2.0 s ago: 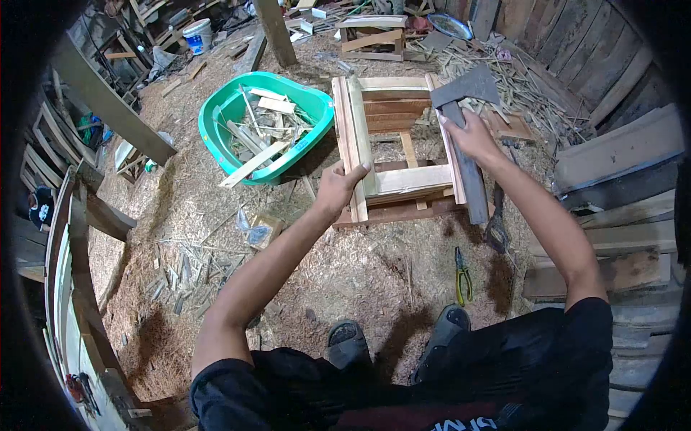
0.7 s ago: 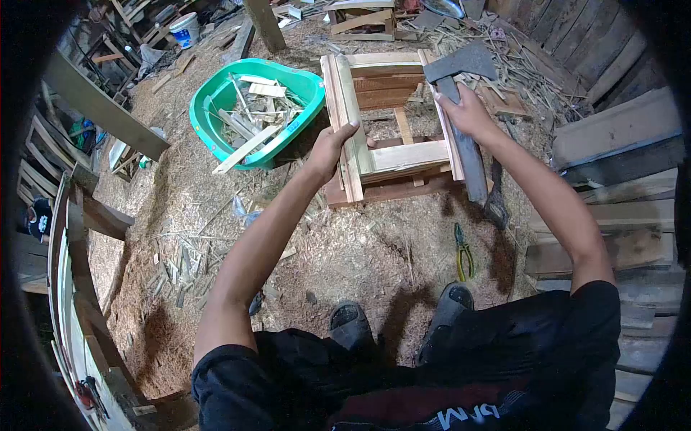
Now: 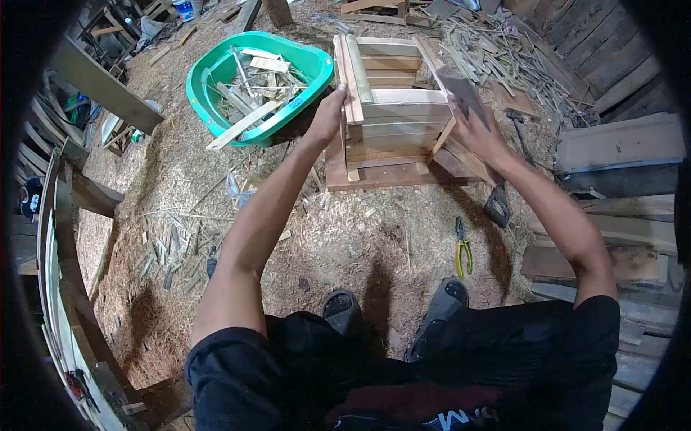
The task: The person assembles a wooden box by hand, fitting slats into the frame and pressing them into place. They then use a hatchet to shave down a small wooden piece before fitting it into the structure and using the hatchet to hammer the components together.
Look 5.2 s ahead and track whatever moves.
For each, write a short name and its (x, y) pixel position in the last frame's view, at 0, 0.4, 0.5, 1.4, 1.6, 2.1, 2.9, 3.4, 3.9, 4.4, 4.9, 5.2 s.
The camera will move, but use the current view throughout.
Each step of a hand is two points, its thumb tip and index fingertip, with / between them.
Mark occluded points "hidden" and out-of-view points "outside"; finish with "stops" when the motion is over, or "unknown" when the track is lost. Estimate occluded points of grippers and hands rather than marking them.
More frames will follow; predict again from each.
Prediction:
slatted wooden box frame: (394, 108) (397, 99) (394, 91) (357, 134) (349, 136) (347, 136) (348, 135) (348, 136) (347, 136) (347, 135) (341, 139) (338, 145)
hatchet with dark handle: (471, 116) (507, 110) (512, 109) (468, 153) (481, 143) (464, 133) (478, 117) (467, 121) (466, 127) (474, 113) (496, 116) (491, 138)
left hand: (341, 84)/(356, 91) (408, 47)/(407, 54) (415, 34)/(413, 40) (387, 81)/(381, 88) (401, 108)/(394, 121) (403, 108)/(393, 117) (401, 108)/(393, 113) (405, 103)/(396, 112) (402, 105)/(393, 112) (401, 106)/(393, 112) (378, 88)/(383, 106) (347, 83)/(362, 110)
right hand: (454, 107)/(456, 95) (497, 94)/(496, 88) (501, 100)/(505, 91) (444, 135)/(447, 140) (458, 130)/(462, 126) (444, 135)/(455, 136) (452, 108)/(459, 113) (452, 124)/(459, 129) (443, 129)/(449, 129) (451, 101)/(455, 107) (470, 83)/(472, 96) (467, 103)/(469, 116)

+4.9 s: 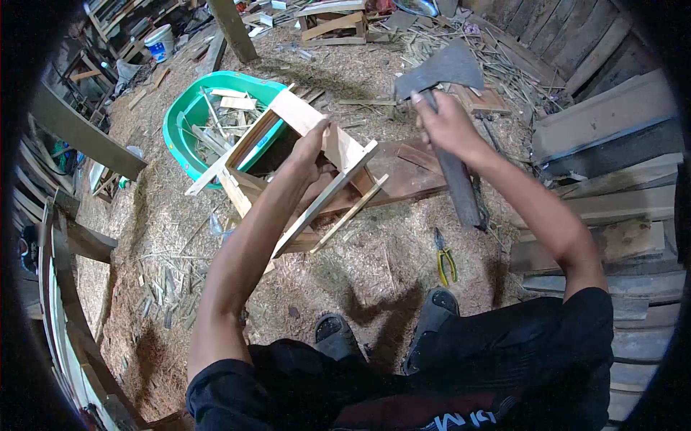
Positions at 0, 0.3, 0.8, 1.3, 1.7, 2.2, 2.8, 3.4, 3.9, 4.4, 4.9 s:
slatted wooden box frame: (302, 172) (297, 179) (338, 170) (338, 132) (327, 125) (322, 171) (320, 171) (319, 171) (319, 171) (322, 170) (359, 139)
hatchet with dark handle: (445, 124) (447, 147) (439, 167) (438, 165) (464, 146) (439, 112) (429, 134) (427, 132) (437, 117) (469, 128) (468, 164)
left hand: (329, 118)/(339, 134) (294, 121)/(317, 142) (265, 122)/(304, 129) (271, 129)/(300, 138) (309, 106)/(314, 129) (372, 175)/(342, 188) (363, 172)/(346, 187) (364, 174)/(348, 186) (361, 173)/(345, 186) (379, 164)/(347, 162) (286, 102)/(301, 116)
right hand: (412, 97)/(419, 109) (416, 117)/(421, 129) (395, 138)/(404, 148) (407, 128)/(416, 142) (454, 109)/(452, 120) (409, 105)/(418, 103) (403, 132)/(414, 132) (407, 133)/(417, 136) (411, 112)/(422, 113) (444, 117)/(453, 123) (454, 110)/(449, 134)

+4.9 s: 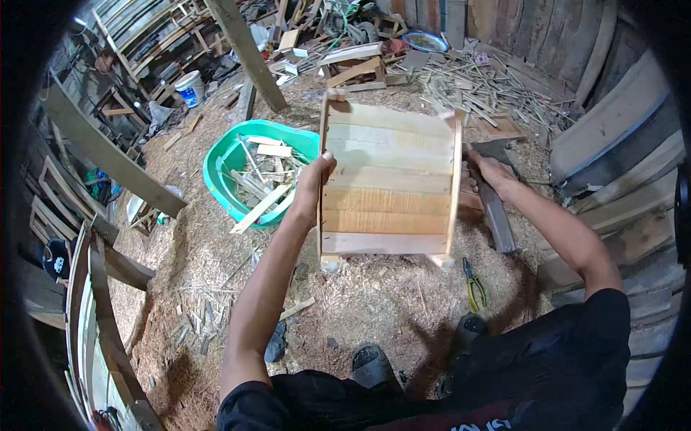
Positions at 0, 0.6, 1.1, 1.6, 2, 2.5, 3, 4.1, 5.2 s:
slatted wooden box frame: (389, 181) (376, 181) (387, 197) (387, 209) (364, 174) (363, 180) (355, 164) (417, 185) (386, 180)
hatchet with dark handle: (486, 194) (471, 190) (453, 194) (449, 198) (458, 194) (444, 175) (477, 180) (476, 164) (488, 184)
left hand: (326, 153)/(338, 164) (283, 163)/(327, 158) (321, 181)/(345, 178) (318, 190)/(339, 186) (287, 172)/(297, 160) (287, 175)/(304, 164) (291, 164)/(304, 159) (413, 172)/(413, 184) (430, 154)/(418, 154)
right hand: (468, 147)/(467, 168) (448, 139)/(436, 154) (415, 171)/(416, 174) (419, 201)/(418, 192) (427, 194)/(425, 177) (408, 179)/(412, 167) (450, 142)/(451, 151) (443, 142)/(451, 143) (466, 156)/(470, 161)

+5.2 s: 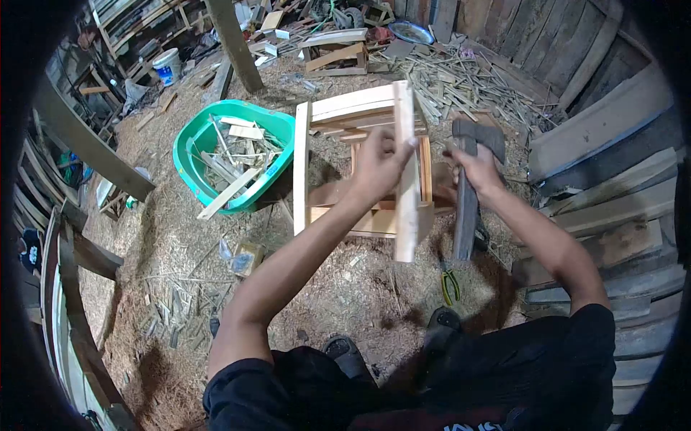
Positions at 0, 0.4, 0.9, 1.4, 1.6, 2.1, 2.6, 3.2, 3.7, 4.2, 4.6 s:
slatted wooden box frame: (365, 167) (378, 166) (365, 170) (373, 166) (392, 177) (410, 197) (413, 198) (413, 200) (385, 176) (386, 172) (387, 170)
hatchet with dark handle: (471, 178) (466, 158) (454, 195) (456, 173) (444, 172) (403, 171) (407, 177) (418, 180) (432, 144) (404, 177) (404, 180)
left hand: (414, 142)/(401, 142) (407, 143)/(407, 149) (331, 144)/(323, 139) (304, 155)/(315, 160) (328, 159)/(335, 170) (368, 158)/(379, 161) (381, 174)/(385, 181) (380, 180)/(386, 185) (353, 148)/(359, 152) (354, 149)/(355, 153) (353, 149)/(354, 154)
right hand: (450, 148)/(453, 153) (443, 117)/(445, 124) (443, 165)/(440, 169) (444, 132)/(433, 139) (428, 132)/(428, 139) (385, 143)/(385, 148) (385, 152)/(389, 157) (394, 152)/(399, 159) (390, 134)/(407, 135) (385, 192)/(402, 183) (384, 189)/(399, 184)

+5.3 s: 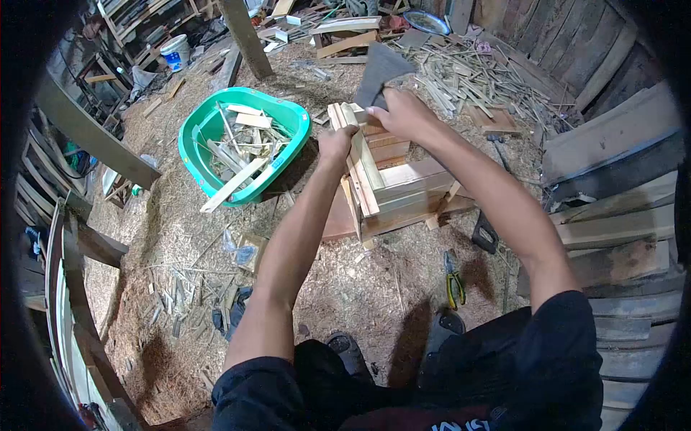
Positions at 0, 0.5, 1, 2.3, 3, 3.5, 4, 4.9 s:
slatted wooden box frame: (397, 172) (388, 164) (386, 164) (393, 165) stops
hatchet with dark handle: (394, 95) (371, 89) (388, 111) (475, 203) (440, 277) (433, 284) stops
left hand: (353, 128)/(353, 132) (353, 127)/(358, 130) (354, 126)/(357, 131) (452, 235)/(453, 227) (400, 275)/(402, 267) (337, 278)/(337, 271) (243, 264)/(236, 255) (245, 265)/(238, 255)
right hand: (371, 110)/(384, 104) (359, 106)/(367, 104) (358, 108)/(368, 112) (470, 181)/(467, 190) (427, 291)/(439, 282) (388, 282)/(391, 274) (250, 253)/(249, 252) (244, 247)/(245, 243)

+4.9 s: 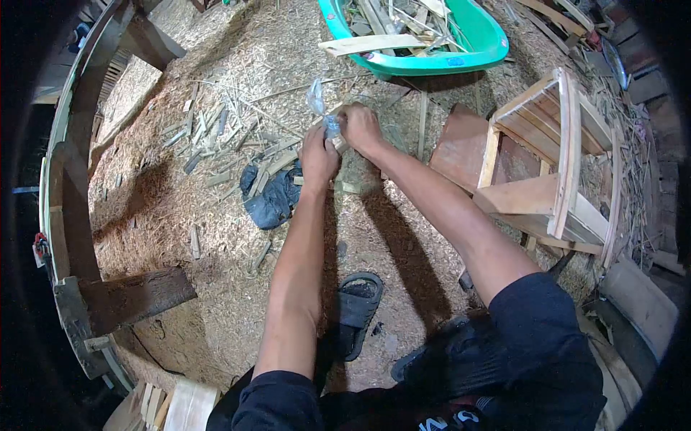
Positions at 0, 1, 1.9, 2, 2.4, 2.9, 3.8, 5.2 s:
slatted wooden box frame: (548, 167) (548, 167) (516, 156) (513, 159) (525, 164) (521, 152) (554, 155) (526, 136)
left hand: (327, 140)/(325, 124) (561, 138)/(537, 148) (587, 111)/(554, 103) (595, 123)/(562, 111) (590, 271)/(580, 222) (570, 257)/(560, 223) (599, 168)/(596, 131) (576, 192)/(579, 158)
right hand: (341, 119)/(344, 116) (625, 115)/(622, 112) (552, 285)/(546, 280) (545, 283)/(540, 281) (607, 202)/(606, 202) (542, 222)/(542, 206) (619, 208)/(618, 201) (594, 209)/(595, 201)

